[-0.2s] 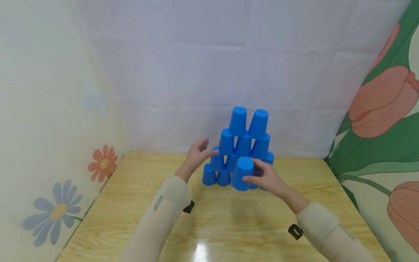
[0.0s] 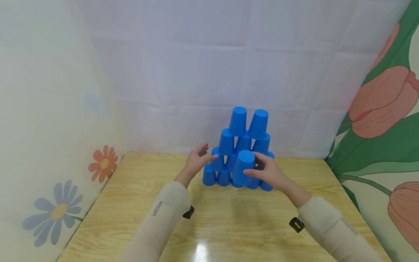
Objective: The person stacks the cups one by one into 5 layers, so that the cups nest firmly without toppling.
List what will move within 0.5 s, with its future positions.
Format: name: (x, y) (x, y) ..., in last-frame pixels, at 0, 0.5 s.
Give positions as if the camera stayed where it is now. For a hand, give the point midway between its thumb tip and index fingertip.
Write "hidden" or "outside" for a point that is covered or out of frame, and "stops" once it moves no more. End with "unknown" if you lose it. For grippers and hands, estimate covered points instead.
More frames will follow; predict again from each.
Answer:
blue plastic cup: (244, 168) (247, 143)
right hand: (230, 161) (233, 138)

